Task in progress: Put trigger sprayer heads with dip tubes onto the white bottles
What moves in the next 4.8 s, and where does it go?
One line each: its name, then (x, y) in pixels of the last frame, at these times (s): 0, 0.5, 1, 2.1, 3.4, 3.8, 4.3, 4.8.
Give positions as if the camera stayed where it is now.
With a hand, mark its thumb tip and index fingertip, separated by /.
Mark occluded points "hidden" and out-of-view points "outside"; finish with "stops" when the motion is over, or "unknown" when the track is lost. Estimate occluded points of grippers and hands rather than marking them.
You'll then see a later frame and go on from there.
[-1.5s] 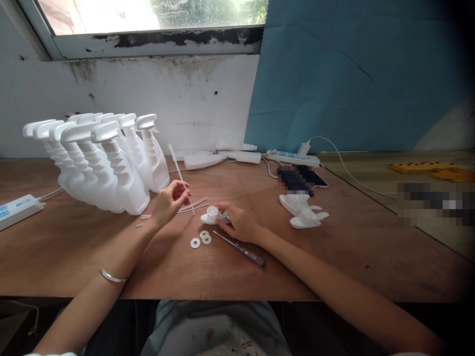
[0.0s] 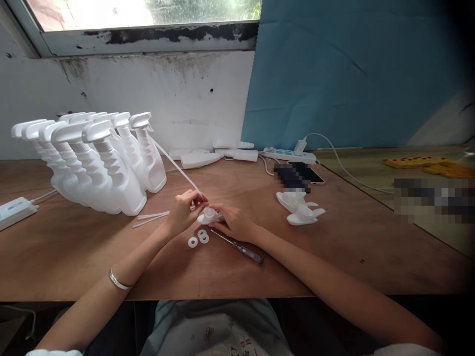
white trigger sprayer head: (210, 216) (211, 215) (211, 216) (225, 204) (243, 191) (266, 169) (339, 158) (319, 160)
thin white dip tube: (178, 168) (188, 165) (195, 164) (206, 162) (246, 163) (261, 126) (286, 146) (257, 158)
white plastic bottle: (200, 159) (200, 159) (200, 159) (200, 159) (204, 164) (194, 166) (181, 176) (181, 178)
left hand: (208, 203)/(206, 204) (212, 205)/(209, 207) (212, 207)/(210, 208) (192, 173)/(186, 159) (190, 161)/(187, 161) (168, 180)/(168, 176) (158, 190)/(159, 187) (158, 191)/(159, 189)
right hand: (212, 224)/(208, 209) (210, 223)/(208, 210) (210, 221)/(209, 211) (223, 202)/(228, 199) (247, 187)/(249, 187) (270, 171)/(281, 163) (354, 154)/(346, 143) (331, 155)/(321, 146)

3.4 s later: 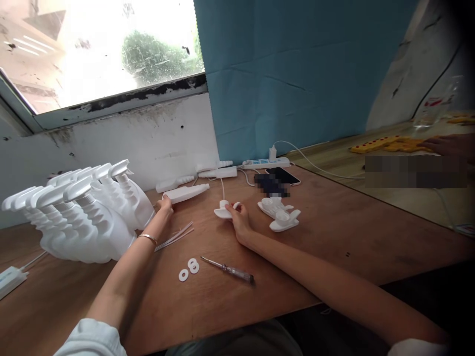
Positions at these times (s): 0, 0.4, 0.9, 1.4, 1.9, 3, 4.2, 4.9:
white trigger sprayer head: (225, 210) (235, 187) (291, 165) (275, 170) (224, 200) (225, 212) (225, 205) (224, 206)
thin white dip tube: (222, 184) (219, 153) (249, 163) (228, 178) hidden hidden hidden hidden
white plastic bottle: (184, 193) (171, 198) (156, 212) (156, 214) (171, 218) (166, 223) (163, 225) (160, 221)
left hand: (175, 191)/(172, 192) (155, 215)/(154, 212) (144, 228)/(144, 225) (145, 228)/(145, 226) (154, 228)/(157, 224) (154, 227)/(156, 224) (149, 222)/(150, 222) (156, 230)/(151, 213)
right hand: (227, 205)/(231, 204) (237, 188)/(246, 179) (299, 160)/(292, 152) (282, 164)/(273, 158) (213, 206)/(219, 194) (214, 218)/(219, 212) (216, 213)/(220, 202) (215, 207)/(218, 203)

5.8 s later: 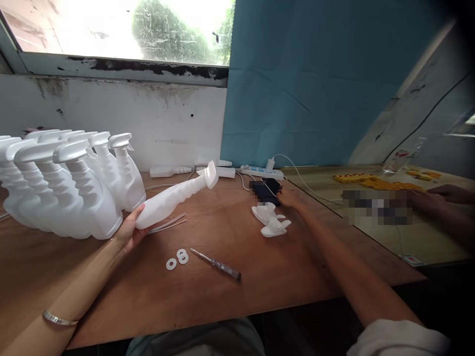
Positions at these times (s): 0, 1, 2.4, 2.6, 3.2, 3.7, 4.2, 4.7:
white trigger sprayer head: (210, 175) (217, 139) (140, 144) (134, 143) stops
white plastic bottle: (167, 203) (196, 192) (150, 188) (145, 187) (146, 182) stops
white trigger sprayer head: (262, 214) (262, 214) (262, 214) (262, 214) (259, 213) (256, 212) (204, 225) (187, 234)
white ring gasket: (171, 264) (171, 264) (171, 264) (171, 264) (171, 264) (173, 260) (175, 244) (181, 235)
left hand: (145, 206)/(150, 204) (154, 208)/(160, 203) (168, 237)/(174, 235) (169, 236)/(174, 234) (174, 246)/(179, 240) (172, 268)/(174, 257) (176, 245)/(174, 243) (181, 235)/(178, 234)

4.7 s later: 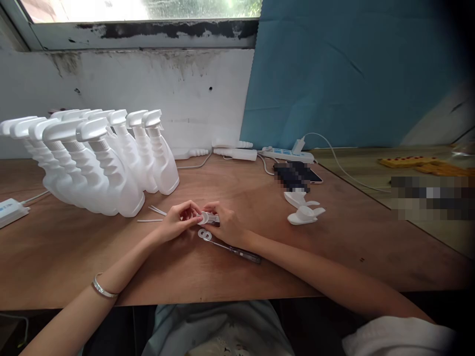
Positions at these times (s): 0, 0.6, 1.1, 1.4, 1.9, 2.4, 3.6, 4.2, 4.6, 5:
white trigger sprayer head: (208, 218) (203, 218) (202, 216) (201, 220) (204, 217) (217, 202) (201, 226) (202, 221) stops
thin white dip tube: hidden hidden hidden hidden hidden (181, 224) (162, 184) (162, 181) stops
left hand: (203, 218)/(200, 217) (204, 226)/(201, 217) (205, 225)/(200, 220) (204, 228)/(200, 224) (204, 224)/(204, 219) (172, 224)/(172, 222) (164, 182)/(166, 181) (173, 188)/(174, 188) (174, 189)/(176, 189) (183, 195)/(181, 192)
right hand: (203, 224)/(206, 211) (205, 225)/(206, 220) (205, 223)/(203, 220) (205, 227)/(202, 224) (205, 225)/(206, 212) (216, 208)/(221, 195) (204, 234)/(202, 221) (205, 228)/(202, 217) stops

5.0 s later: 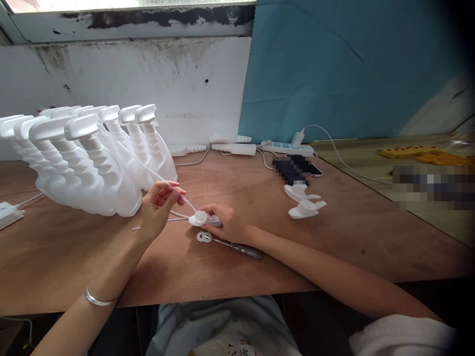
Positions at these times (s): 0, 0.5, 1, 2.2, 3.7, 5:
white trigger sprayer head: (201, 219) (204, 218) (203, 218) (202, 201) (161, 193) (174, 198)
thin white dip tube: (158, 177) (187, 162) (170, 165) (234, 150) (208, 175) hidden
white plastic bottle: (238, 148) (238, 148) (238, 148) (238, 148) (302, 146) (235, 189)
left hand: (180, 193)/(179, 190) (204, 211)/(200, 213) (204, 211)/(198, 211) (200, 208)/(196, 205) (157, 189)/(156, 194) (182, 191)/(179, 192)
right hand: (204, 226)/(201, 214) (204, 225)/(202, 212) (205, 224)/(201, 211) (216, 199)/(212, 196) (336, 126)/(339, 125) (258, 170)/(258, 165)

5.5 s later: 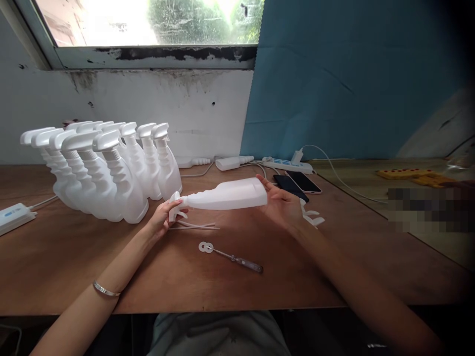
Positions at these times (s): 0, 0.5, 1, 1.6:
white plastic bottle: (230, 195) (227, 194) (227, 195) (232, 206)
left hand: (183, 201)/(184, 199) (182, 200)/(182, 199) (183, 200)/(182, 202) (190, 209)/(187, 202)
right hand: (269, 190)/(254, 177) (261, 189)/(258, 184) (254, 204)/(265, 194) (253, 190)/(252, 196)

